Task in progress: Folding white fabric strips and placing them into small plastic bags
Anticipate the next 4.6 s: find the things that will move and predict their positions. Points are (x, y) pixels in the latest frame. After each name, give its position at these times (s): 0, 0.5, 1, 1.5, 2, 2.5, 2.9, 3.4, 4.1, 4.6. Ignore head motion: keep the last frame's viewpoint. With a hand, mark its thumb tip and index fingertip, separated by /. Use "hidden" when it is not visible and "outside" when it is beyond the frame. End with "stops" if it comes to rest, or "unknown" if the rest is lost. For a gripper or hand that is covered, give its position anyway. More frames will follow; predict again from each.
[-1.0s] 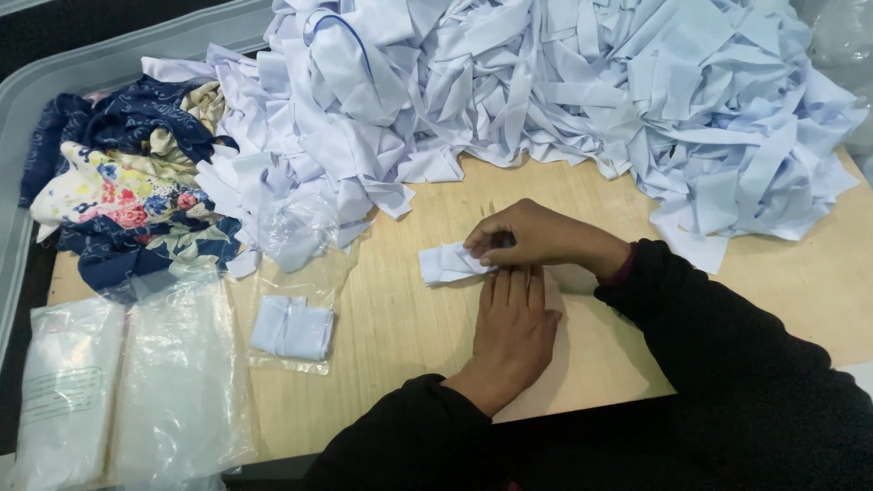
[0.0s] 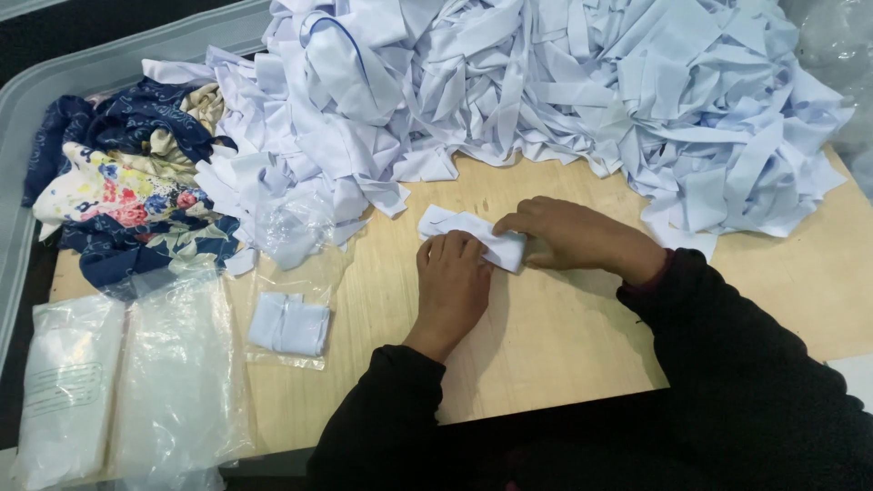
folded white fabric strip: (472, 235) (476, 238) (471, 236) (469, 247) (447, 226) (456, 229) (481, 191) (530, 145) (545, 210) (499, 217)
small clear plastic bag with folded white fabric: (296, 293) (296, 293) (296, 293) (296, 293) (296, 293) (296, 293) (296, 293) (418, 252) stops
left hand: (486, 269)/(482, 255) (492, 290)/(486, 253) (461, 249)/(449, 220) (462, 251)/(450, 247) (452, 226)/(444, 215) (466, 234)/(458, 218) (389, 227)/(333, 205) (480, 246)/(476, 228) (491, 241)/(485, 242) (487, 235)/(485, 241)
right hand: (531, 260)/(499, 235) (511, 258)/(498, 259) (478, 228)/(472, 202) (471, 246)/(468, 231) (464, 232)/(467, 206) (469, 221)/(464, 206) (500, 179)/(499, 162) (552, 137)/(557, 123) (550, 193)/(552, 182) (509, 208)/(511, 197)

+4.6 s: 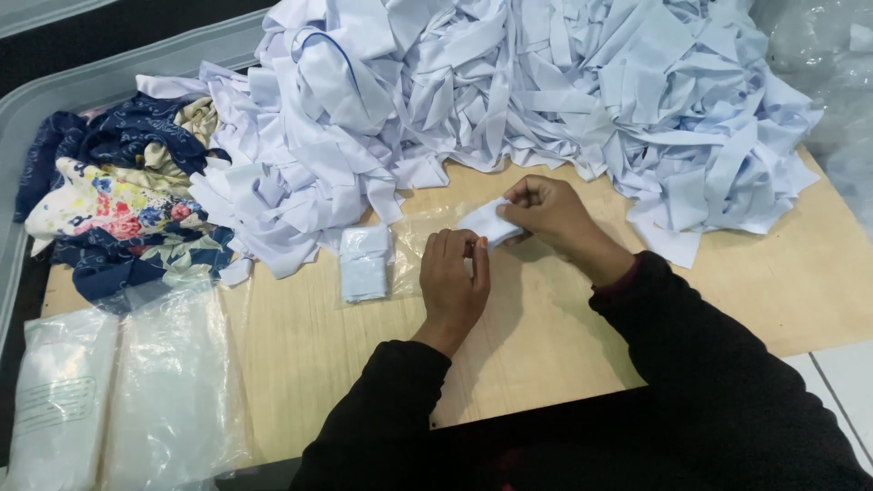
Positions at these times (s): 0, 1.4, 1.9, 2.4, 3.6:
folded white fabric strip: (491, 222) (418, 228) stops
left hand: (480, 240)/(477, 245) (483, 275)/(461, 216) (410, 240)/(421, 230) (433, 239)/(422, 230) (422, 245)/(424, 238)
right hand: (500, 213)/(502, 203) (476, 248)/(468, 247) (481, 247)/(466, 245) (465, 241)/(473, 232) (450, 255)/(437, 244)

